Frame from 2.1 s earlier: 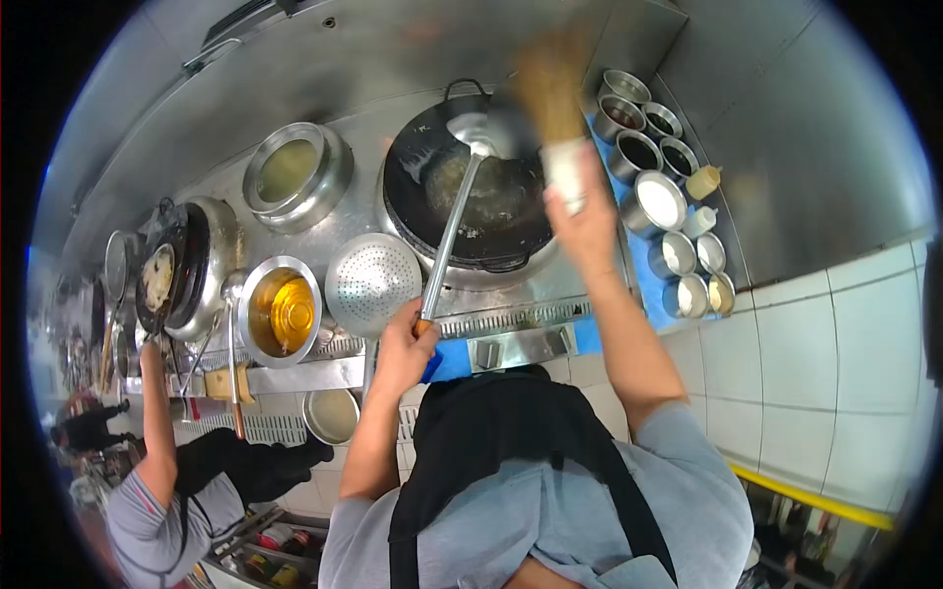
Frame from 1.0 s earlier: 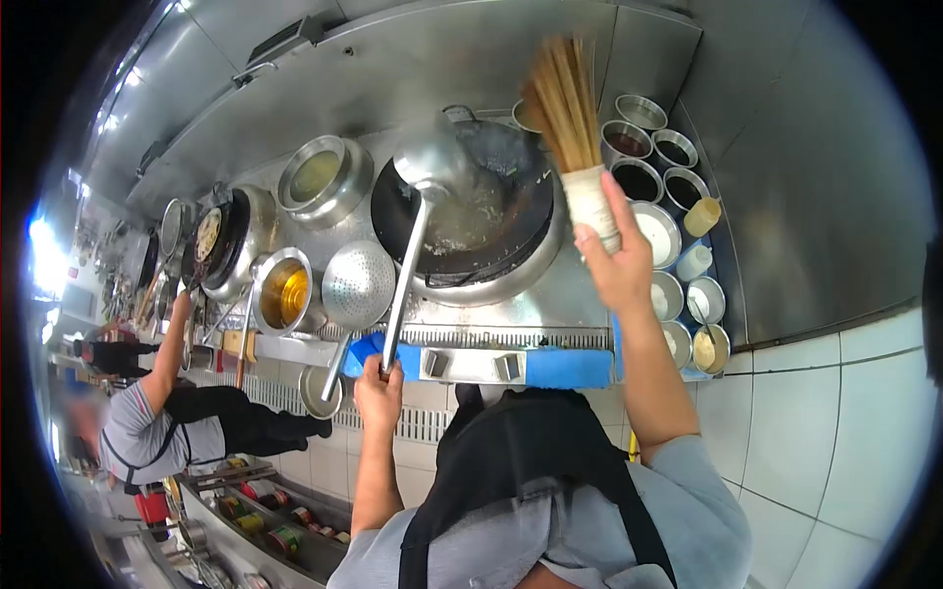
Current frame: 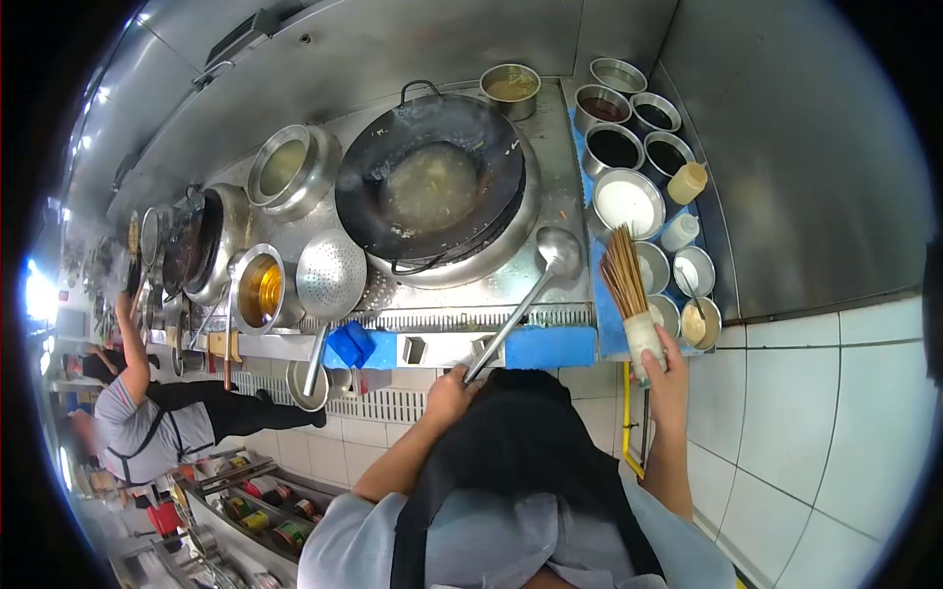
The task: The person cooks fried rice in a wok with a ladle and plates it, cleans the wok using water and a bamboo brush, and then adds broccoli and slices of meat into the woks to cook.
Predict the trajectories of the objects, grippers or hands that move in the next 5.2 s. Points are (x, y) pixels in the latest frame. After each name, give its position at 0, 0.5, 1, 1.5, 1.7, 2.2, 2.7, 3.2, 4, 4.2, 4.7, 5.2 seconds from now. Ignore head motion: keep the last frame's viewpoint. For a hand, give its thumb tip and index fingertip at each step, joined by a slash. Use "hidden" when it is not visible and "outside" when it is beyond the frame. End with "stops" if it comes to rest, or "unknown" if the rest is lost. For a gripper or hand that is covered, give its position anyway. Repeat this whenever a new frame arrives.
long metal ladle with wooden handle: (523, 306) (540, 280) (489, 279) stops
bamboo wok brush: (632, 302) (514, 201) (364, 216) (373, 196) (368, 232) (416, 214) (444, 171) (408, 214) (382, 174) (397, 217) (432, 180) (410, 237)
folded dark blue cloth: (351, 345) (351, 345) (351, 345) (344, 339) (336, 343) (322, 346) (371, 310) (397, 271) (392, 272) (357, 310) (317, 342) (321, 334)
left hand: (479, 381)/(465, 377) (537, 367)/(529, 355) (336, 367)/(323, 359) (352, 351)/(340, 343) (343, 353)/(339, 344) (322, 351)/(334, 335) (358, 296)/(381, 297) (398, 264)/(402, 263) (384, 259)/(399, 262) (348, 300)/(365, 298) (315, 342)/(326, 335) (319, 334)/(329, 325)
right hand: (645, 353)/(654, 325) (543, 273)/(554, 222) (388, 236)/(387, 208) (387, 224)/(394, 196) (396, 255)/(388, 223) (446, 228)/(437, 205) (467, 198)/(465, 168) (439, 235)/(429, 207) (401, 201)/(400, 178) (430, 234)/(418, 206) (459, 201)/(452, 174) (445, 254)/(430, 226)

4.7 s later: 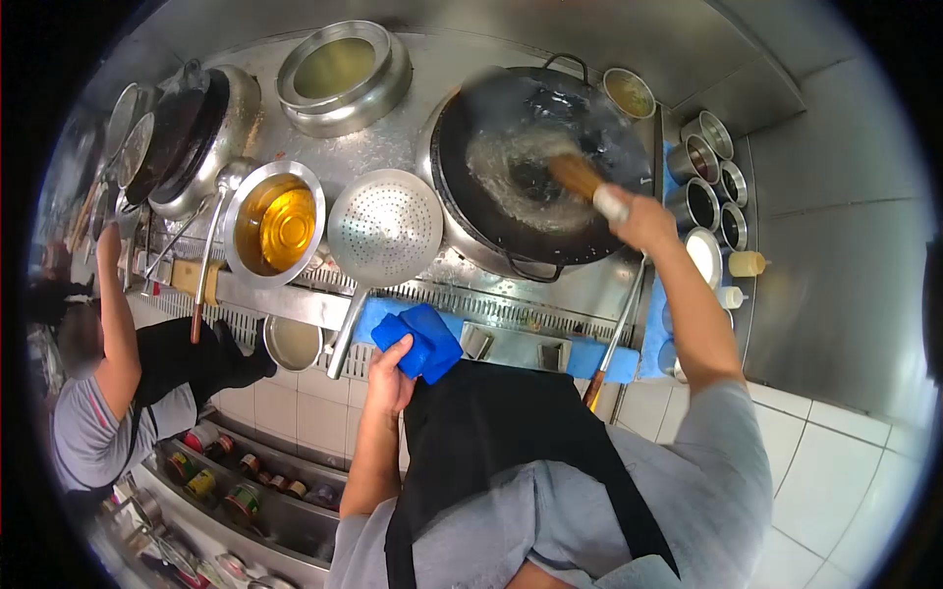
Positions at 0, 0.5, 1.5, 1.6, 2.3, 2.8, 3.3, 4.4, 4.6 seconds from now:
black wok: (544, 166) (544, 166) (544, 166) (544, 166) (544, 166) (544, 166) (550, 170) (565, 189) (591, 168)
long metal ladle with wooden handle: (625, 312) (625, 312) (625, 312) (625, 312) (625, 312) (625, 312) (625, 312) (668, 332) (664, 320)
bamboo wok brush: (589, 186) (568, 247) (596, 244) (638, 207) (509, 194) (490, 149) (654, 205) (587, 306) (587, 306)
folded dark blue cloth: (418, 342) (423, 331) (443, 336) (441, 333) (468, 337) (460, 336) (521, 287) (556, 316) (566, 292)
left hand: (405, 337)/(412, 325) (411, 326)/(414, 312) (431, 330)/(429, 313) (429, 326)/(427, 309) (457, 324)/(460, 311) (452, 322)/(453, 311) (511, 253)/(527, 273) (548, 297)/(541, 295) (563, 275)/(541, 261)
right hand: (616, 225)/(610, 189) (610, 285)/(592, 243) (632, 286)/(620, 247) (665, 251)/(661, 218) (544, 243)/(535, 202) (508, 204)/(513, 165) (666, 260)/(683, 228) (642, 407)/(644, 403) (642, 406)/(644, 399)

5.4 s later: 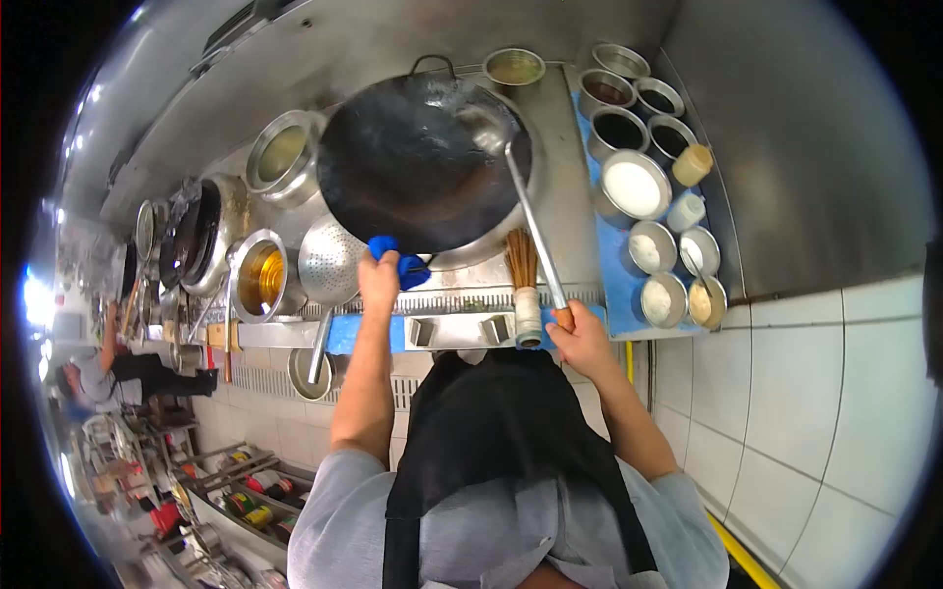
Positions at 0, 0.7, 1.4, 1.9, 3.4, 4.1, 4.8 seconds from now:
black wok: (424, 163) (373, 162) (378, 157) (418, 161) (367, 171) (391, 156) (402, 156)
long metal ladle with wooden handle: (529, 216) (281, 161) (299, 178) (435, 188) (580, 290) stops
bamboo wok brush: (525, 287) (525, 287) (525, 287) (525, 287) (451, 205) (448, 137) (407, 203)
folded dark blue cloth: (401, 262) (308, 349) (382, 290) (423, 252) (348, 344) (421, 250) (420, 251)
left hand: (391, 252)/(387, 247) (294, 331)/(311, 330) (362, 253)/(381, 256) (413, 242)/(418, 242) (329, 329)/(347, 329) (413, 238)/(421, 238) (410, 242)/(419, 242)
right hand: (548, 326)/(555, 318) (288, 199)/(292, 196) (288, 221)/(291, 217) (456, 274)/(458, 245) (456, 245)/(450, 204) (454, 162)/(449, 133) (431, 223)/(413, 194)

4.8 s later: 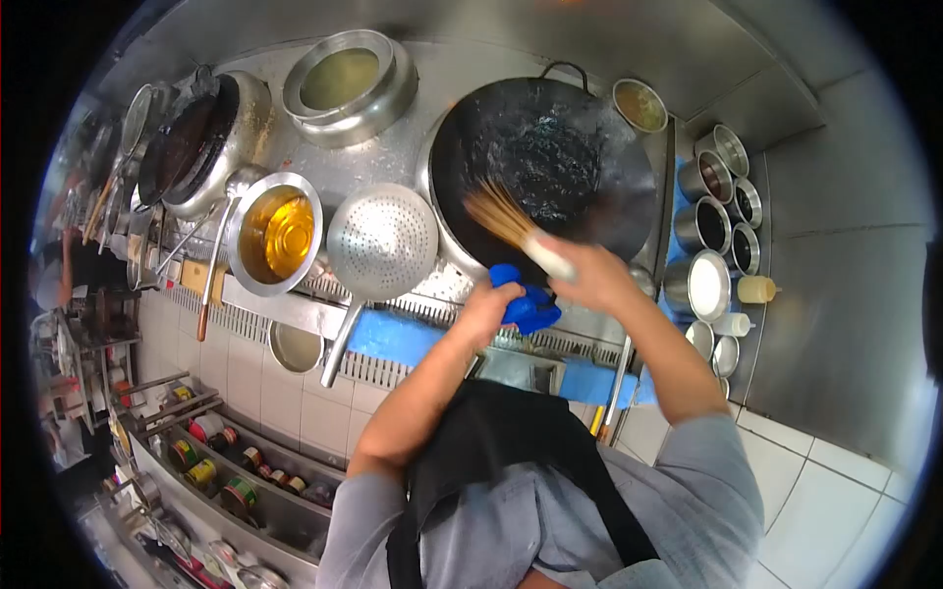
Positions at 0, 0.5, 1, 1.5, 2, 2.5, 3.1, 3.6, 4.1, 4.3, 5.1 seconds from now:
black wok: (542, 180) (543, 183) (544, 182) (546, 184) (546, 184) (549, 186) (544, 213) (634, 205) (544, 188) (544, 180) (543, 177)
long metal ladle with wooden handle: (625, 353) (625, 353) (625, 353) (625, 353) (625, 353) (625, 353) (639, 350) (615, 298) (641, 346) (627, 344) (628, 346)
bamboo wok brush: (520, 233) (480, 183) (559, 233) (586, 199) (623, 249) (586, 337) stops
folded dark blue cloth: (526, 300) (527, 300) (526, 300) (449, 358) (474, 344) (519, 289) (507, 334) (541, 315) (490, 292) (502, 277) (500, 364)
left hand: (520, 287)/(523, 286) (521, 287)/(527, 282) (519, 284)/(522, 284) (440, 339)/(447, 336) (457, 320)/(479, 326) (528, 276)/(523, 278) (512, 329)/(511, 325) (556, 334)/(550, 294) (495, 287)/(485, 277) (504, 270)/(499, 268) (423, 445)/(406, 430)
right hand: (559, 283)/(546, 237) (504, 237)/(502, 187) (590, 280)/(578, 232) (611, 246)/(609, 203) (644, 303)/(644, 261) (571, 386)/(599, 362) (623, 434)/(621, 434) (614, 403)/(618, 396) (620, 435)/(624, 436) (611, 420)/(616, 419) (539, 374)/(535, 373)

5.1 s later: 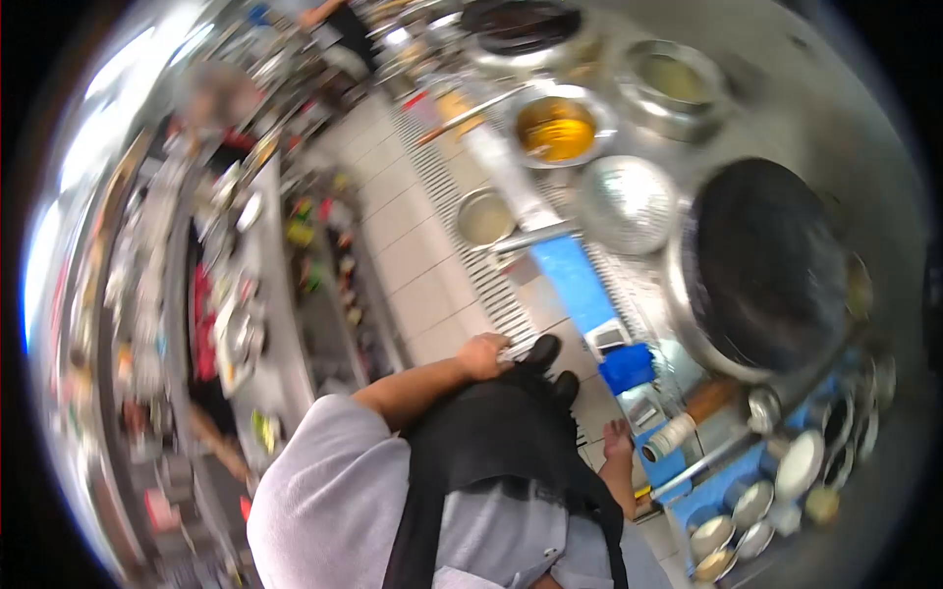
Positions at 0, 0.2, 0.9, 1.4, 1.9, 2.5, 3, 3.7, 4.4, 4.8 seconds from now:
long metal ladle with wooden handle: (710, 456) (710, 456) (710, 456) (710, 456) (710, 456) (710, 456) (712, 452) (747, 202) (676, 106) (730, 214)
small steel bowl: (267, 431) (267, 431) (267, 431) (267, 430) (288, 395) (461, 351) (549, 321) (574, 211) (590, 152) (743, 182)
broccoli florets: (267, 431) (267, 431) (267, 431) (266, 430) (287, 395) (467, 352) (551, 320) (574, 218) (589, 163) (737, 191)
left hand: (509, 366)/(508, 345) (383, 448)/(381, 442) (416, 443)/(415, 440) (274, 448)/(287, 448) (288, 414)/(293, 415) (434, 364)/(433, 365) (512, 329)/(510, 331) (531, 215)/(527, 216) (552, 153)/(545, 155) (710, 161)/(709, 166)
right hand: (624, 420)/(621, 417) (628, 404)/(622, 399) (581, 391)/(581, 393) (501, 387)/(508, 380) (590, 415)/(593, 414) (627, 391)/(622, 393) (664, 488)/(681, 489) (697, 218)/(703, 215) (659, 90)/(655, 92) (711, 228)/(713, 210)

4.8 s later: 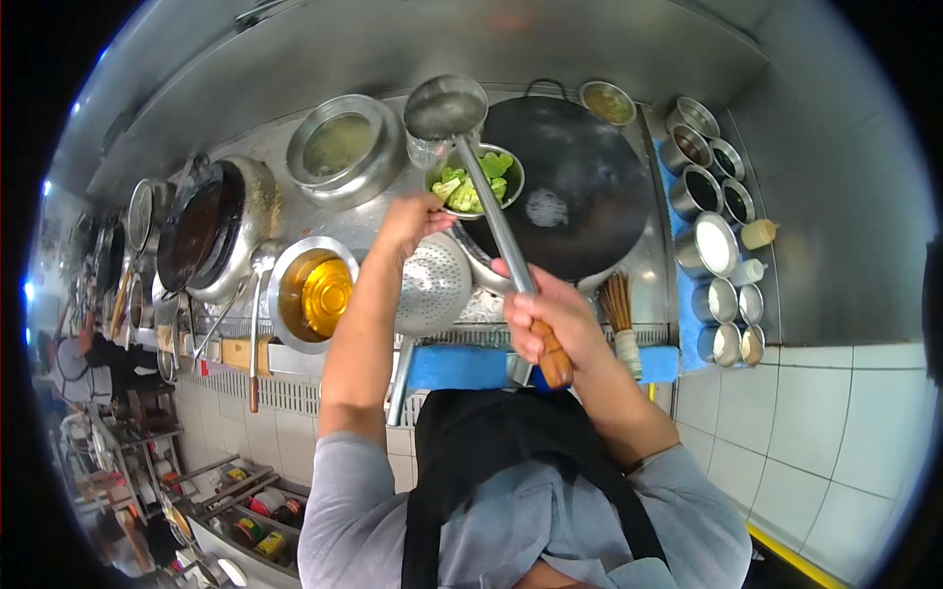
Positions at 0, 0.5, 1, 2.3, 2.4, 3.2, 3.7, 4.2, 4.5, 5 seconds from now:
long metal ladle with wooden handle: (495, 221) (599, 260) (608, 265) (427, 174) (472, 187) (616, 170) (419, 146) (374, 166) (486, 192) (542, 140)
small steel bowl: (476, 181) (562, 183) (501, 181) (409, 346) (431, 341) (456, 347) (357, 349) (336, 370) (391, 366) (425, 365)
broccoli florets: (474, 183) (538, 192) stops
left hand: (438, 198)/(441, 200) (518, 183)/(509, 175) (471, 180)/(462, 175) (395, 383)/(393, 389) (412, 379)/(411, 384) (436, 383)/(436, 388) (360, 387)/(360, 392) (339, 408)/(339, 414) (383, 406)/(382, 411) (417, 400)/(417, 406)
right hand: (518, 302)/(498, 271) (630, 365)/(637, 327) (636, 375)/(642, 339) (454, 219)/(445, 214) (501, 247)/(489, 236) (641, 277)/(642, 232) (419, 208)/(420, 173) (368, 190)/(366, 194) (512, 249)/(488, 229) (551, 238)/(555, 189)

